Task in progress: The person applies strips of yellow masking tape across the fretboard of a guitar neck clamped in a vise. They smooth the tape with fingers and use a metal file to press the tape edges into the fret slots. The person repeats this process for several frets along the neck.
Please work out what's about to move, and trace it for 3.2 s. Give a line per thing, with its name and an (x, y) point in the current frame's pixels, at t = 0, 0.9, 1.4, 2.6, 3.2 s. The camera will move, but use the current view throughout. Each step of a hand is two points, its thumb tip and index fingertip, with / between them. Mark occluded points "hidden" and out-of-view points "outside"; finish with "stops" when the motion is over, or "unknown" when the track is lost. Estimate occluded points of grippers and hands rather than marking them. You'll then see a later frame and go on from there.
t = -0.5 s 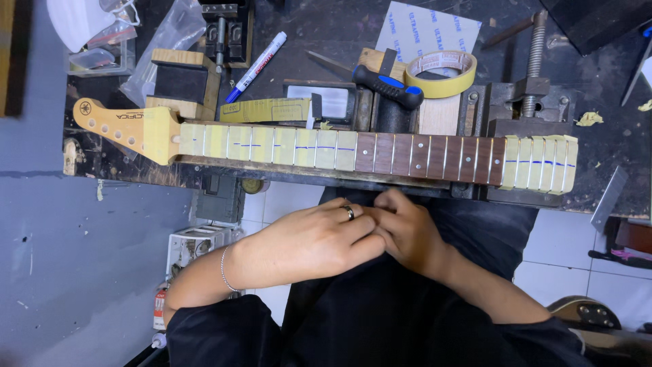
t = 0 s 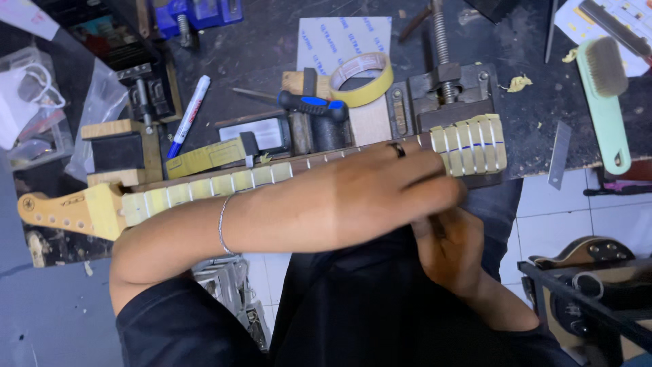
small piece of yellow masking tape: hidden hidden (453, 94) (445, 94) (438, 86)
left hand: (414, 194)/(438, 203) (440, 138)/(459, 110) (435, 131)/(447, 100) (435, 127)/(440, 100) (431, 124)/(436, 90)
right hand: (419, 219)/(424, 223) (458, 175)/(472, 143) (421, 197)/(430, 191) (433, 188)/(451, 195) (434, 184)/(452, 192)

